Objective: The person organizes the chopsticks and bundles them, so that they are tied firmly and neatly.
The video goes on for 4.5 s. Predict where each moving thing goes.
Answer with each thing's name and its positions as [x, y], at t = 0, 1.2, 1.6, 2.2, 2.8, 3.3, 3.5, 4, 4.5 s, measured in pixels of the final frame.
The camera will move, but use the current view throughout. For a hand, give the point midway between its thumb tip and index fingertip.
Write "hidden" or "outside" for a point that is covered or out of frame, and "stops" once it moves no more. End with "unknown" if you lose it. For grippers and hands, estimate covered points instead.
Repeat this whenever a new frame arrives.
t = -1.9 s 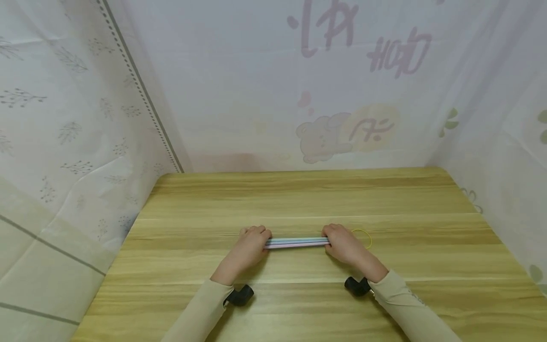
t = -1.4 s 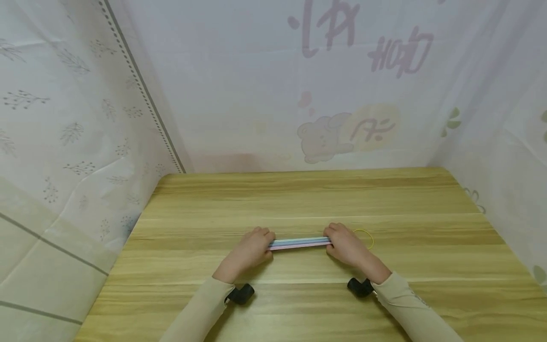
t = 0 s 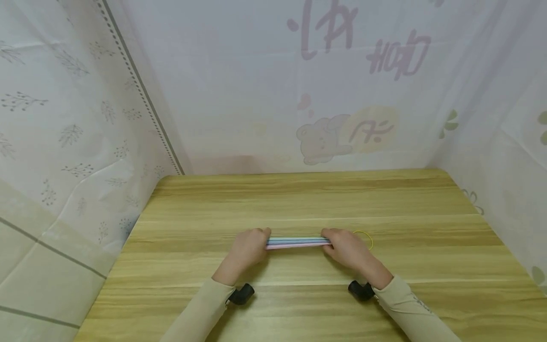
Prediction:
right hand: [319, 247] [316, 241] [315, 239] [314, 234] [317, 224] [317, 218] [315, 221] stops

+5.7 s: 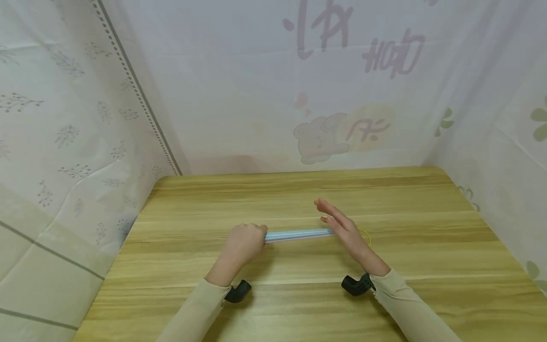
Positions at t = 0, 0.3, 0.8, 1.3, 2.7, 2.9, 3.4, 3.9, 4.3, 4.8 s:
right hand: [318, 209] [324, 203] [322, 201] [315, 210] [356, 235] [358, 242] [358, 255] [361, 250] [360, 246] [354, 232]

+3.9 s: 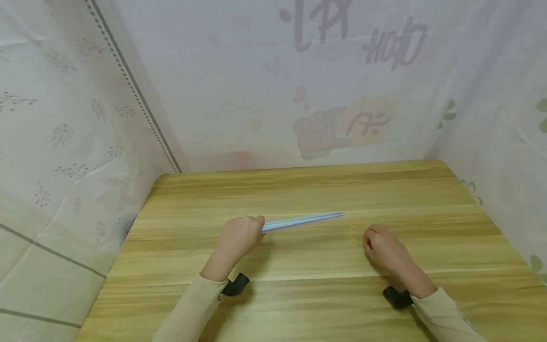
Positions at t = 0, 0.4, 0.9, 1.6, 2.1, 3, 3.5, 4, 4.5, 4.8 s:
yellow rubber band: [361, 235] [365, 236] [364, 228] [351, 228] [335, 224] [335, 235] [330, 236] [331, 233] [344, 221] [343, 221]
right hand: [362, 246] [361, 242] [354, 228] [341, 222] [330, 228] [332, 246] [318, 248] [328, 229] [342, 214] [337, 213]

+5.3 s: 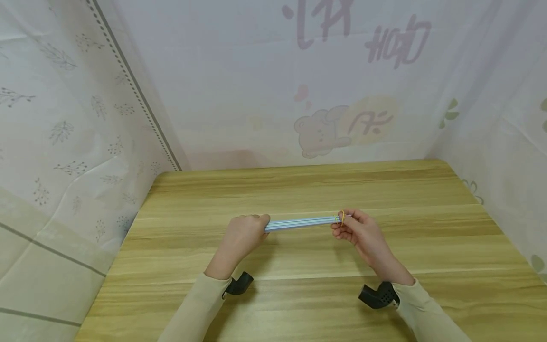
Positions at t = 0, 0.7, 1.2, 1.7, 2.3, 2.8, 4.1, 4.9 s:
bundle of pastel chopsticks: [298, 223] [297, 222] [297, 222] [292, 215] [298, 212] [299, 219] [303, 229] [303, 230]
yellow rubber band: [341, 218] [335, 221] [335, 228] [328, 231] [341, 225] [348, 219] [344, 229] [344, 230]
right hand: [333, 217] [336, 222] [335, 236] [316, 249] [341, 224] [347, 215] [341, 225] [341, 228]

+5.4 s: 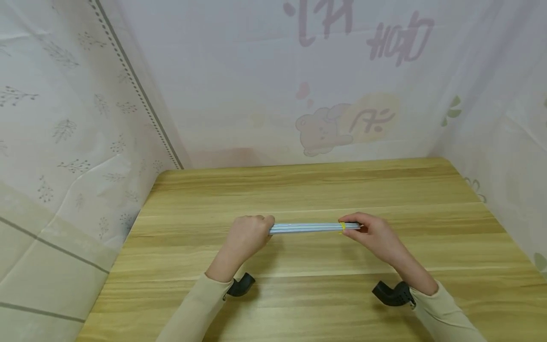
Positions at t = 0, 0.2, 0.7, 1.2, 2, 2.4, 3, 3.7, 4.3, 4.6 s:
right hand: [337, 229] [336, 229] [331, 231] [326, 232] [337, 235] [333, 235] [330, 231] [325, 228] stops

